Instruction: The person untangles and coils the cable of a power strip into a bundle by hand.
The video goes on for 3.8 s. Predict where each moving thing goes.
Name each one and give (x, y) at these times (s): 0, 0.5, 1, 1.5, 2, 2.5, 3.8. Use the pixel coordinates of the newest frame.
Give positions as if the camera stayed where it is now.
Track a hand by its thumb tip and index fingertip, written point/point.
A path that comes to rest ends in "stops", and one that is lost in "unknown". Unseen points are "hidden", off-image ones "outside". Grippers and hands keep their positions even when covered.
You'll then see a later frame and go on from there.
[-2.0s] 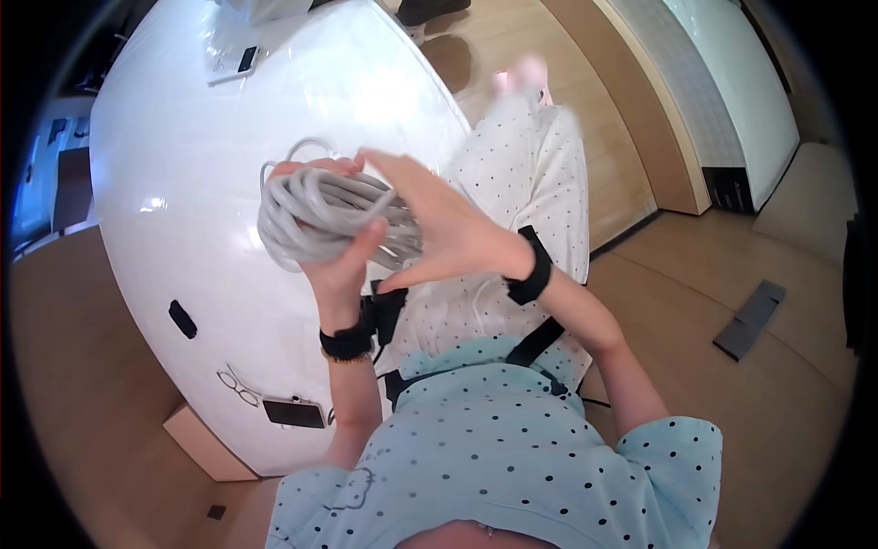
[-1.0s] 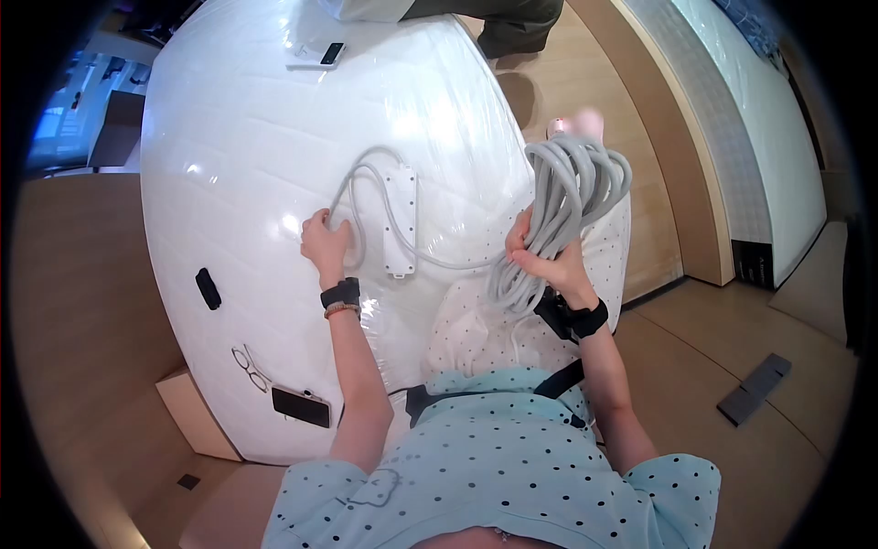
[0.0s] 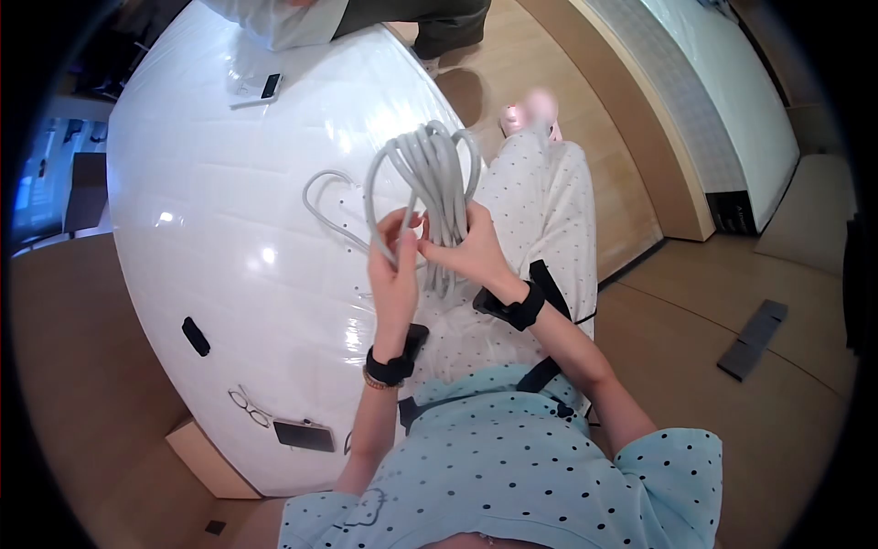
white power strip with long grey cable: (432, 209) (429, 213) (416, 218) (445, 216) (450, 217) (420, 210) (332, 225)
left hand: (408, 231)/(406, 211) (373, 229)/(401, 203) (371, 242)/(388, 207) (357, 232)/(327, 213) (377, 223)/(369, 195) (404, 238)/(401, 199) (348, 243)/(330, 226)
right hand: (424, 245)/(426, 212) (425, 259)/(426, 216) (427, 272)/(419, 213) (437, 261)/(435, 228) (443, 255)/(437, 228) (408, 245)/(411, 221) (326, 225)/(341, 211)

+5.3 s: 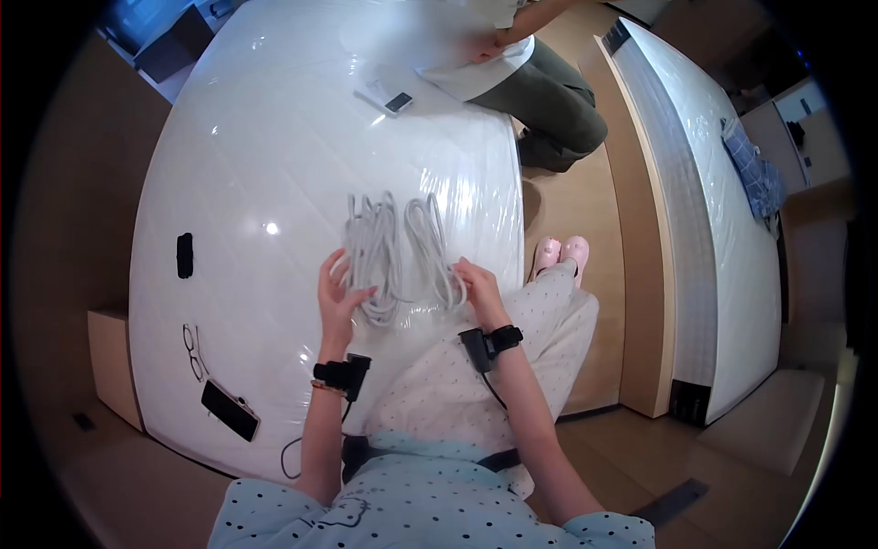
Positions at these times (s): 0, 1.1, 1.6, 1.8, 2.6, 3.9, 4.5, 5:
white power strip with long grey cable: (387, 255) (409, 274) (406, 268) (406, 273) (412, 264) (403, 275) stops
left hand: (368, 295)/(347, 251) (459, 307)/(454, 299) (419, 284)/(428, 281) (425, 295)/(435, 295) (469, 301)/(469, 288) (454, 306)/(463, 287) (464, 312)/(469, 310) (471, 315)/(480, 305)
right hand: (458, 266)/(452, 270) (472, 272)/(469, 274) (465, 278)/(452, 279) (472, 275)/(460, 268) (510, 273)/(490, 257) (464, 297)/(471, 294) (464, 328)/(468, 314) (469, 292)/(476, 294)

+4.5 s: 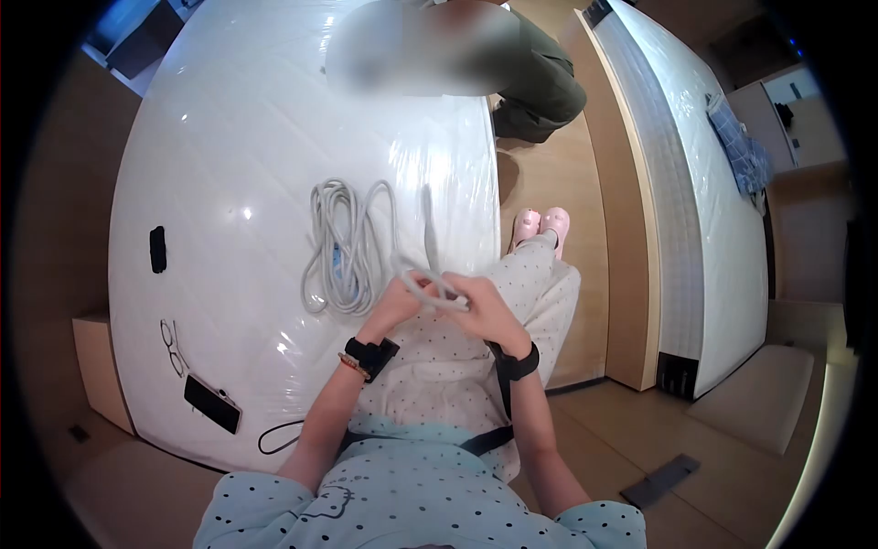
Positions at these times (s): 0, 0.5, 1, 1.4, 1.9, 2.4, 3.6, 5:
white power strip with long grey cable: (368, 255) (371, 256) (404, 245) (409, 247) (401, 256) (404, 256) (421, 257) (542, 271)
left hand: (437, 288)/(442, 285) (443, 291)/(451, 280) (373, 247)/(345, 222) (399, 255)/(396, 258) (434, 271)/(429, 250) (397, 264)/(380, 244) (423, 290)/(423, 267) (369, 258)/(369, 244)
right hand: (435, 305)/(439, 290) (439, 267)/(448, 269) (457, 276)/(448, 272) (465, 273)/(455, 269) (435, 268)/(425, 270) (434, 271)/(435, 280) (430, 252)/(430, 261) (547, 249)/(540, 261)

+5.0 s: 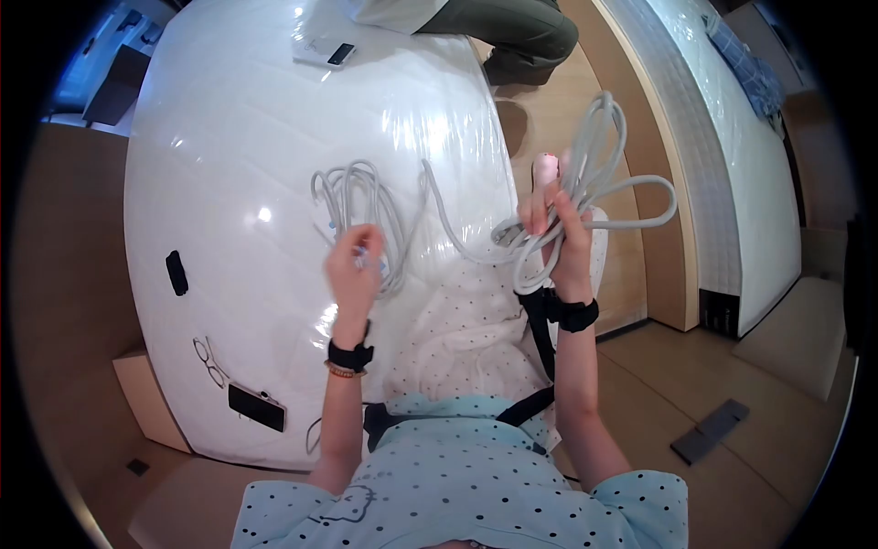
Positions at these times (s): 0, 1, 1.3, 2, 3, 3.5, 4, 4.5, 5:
white power strip with long grey cable: (556, 220) (486, 220) (486, 206) (488, 232) (458, 225) (483, 216) (474, 218) (475, 215) (493, 220)
left hand: (371, 236)/(370, 222) (439, 242)/(431, 224) (438, 254)/(440, 252) (428, 238)/(427, 234) (460, 249)/(426, 196) (420, 244)/(424, 240) (463, 258)/(468, 245) (448, 256)/(449, 239) (410, 238)/(390, 211)
right hand: (557, 194)/(552, 209) (486, 231)/(480, 229) (475, 227)/(480, 219) (479, 251)/(476, 236) (459, 283)/(453, 224) (479, 252)/(481, 209) (463, 249)/(466, 223) (456, 254)/(467, 208) (479, 236)/(477, 222)

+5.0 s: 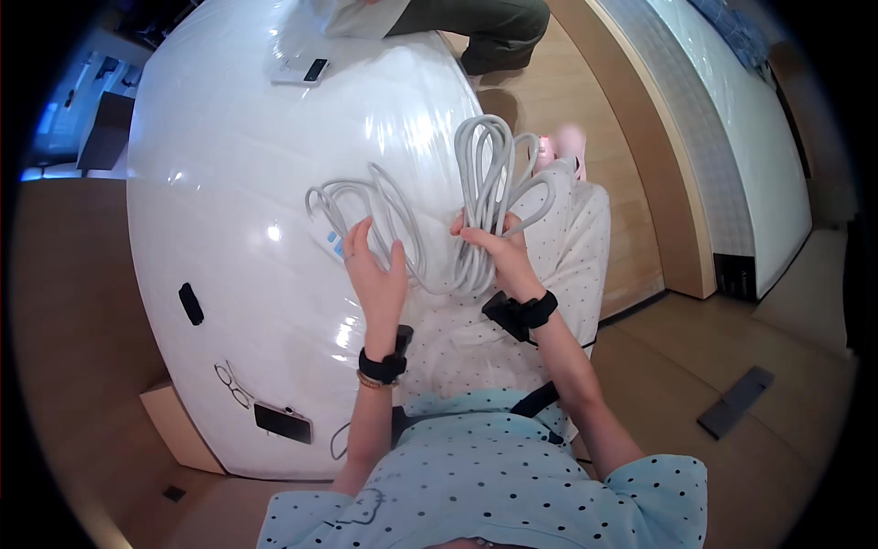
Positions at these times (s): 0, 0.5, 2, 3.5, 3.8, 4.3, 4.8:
white power strip with long grey cable: (480, 213) (495, 225) (464, 209) (483, 220) (474, 222) (486, 233) (496, 240)
left hand: (400, 243)/(378, 218) (439, 237)/(429, 225) (424, 228)/(432, 212) (406, 258)/(397, 233) (450, 277)/(435, 240) (435, 227)/(400, 186) (474, 188)/(468, 156)
right hand: (467, 231)/(464, 218) (488, 246)/(478, 229) (449, 240)/(457, 210) (479, 230)/(475, 213) (461, 250)/(457, 227) (492, 268)/(463, 236) (521, 287)/(470, 246)

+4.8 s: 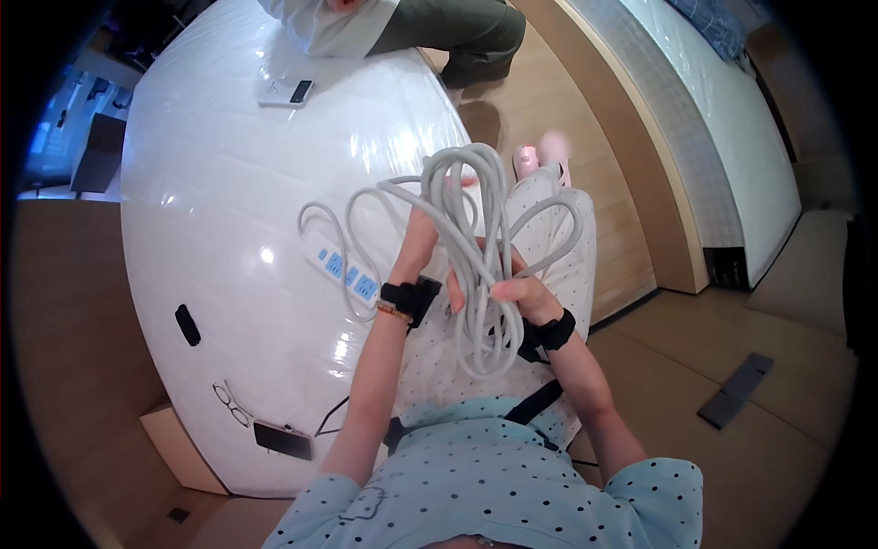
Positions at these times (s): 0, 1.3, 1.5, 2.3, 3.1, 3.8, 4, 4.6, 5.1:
white power strip with long grey cable: (477, 250) (475, 240) (475, 239) (439, 233) (473, 250) (439, 247) (444, 247) (436, 249) (444, 247)
left hand: (455, 201)/(448, 170) (429, 271)/(412, 259) (410, 273)/(400, 267) (443, 250)/(410, 223) (399, 212)/(404, 215) (416, 269)/(411, 267) (416, 269)/(416, 270) (440, 267)/(427, 251) (408, 269)/(360, 251)
right hand: (499, 292)/(451, 257) (472, 258)/(461, 241) (470, 256)/(460, 239) (426, 260)/(428, 233) (471, 277)/(452, 264) (430, 264)/(417, 237) (439, 254)/(422, 245) (434, 255)/(425, 248) (441, 243)/(435, 244)

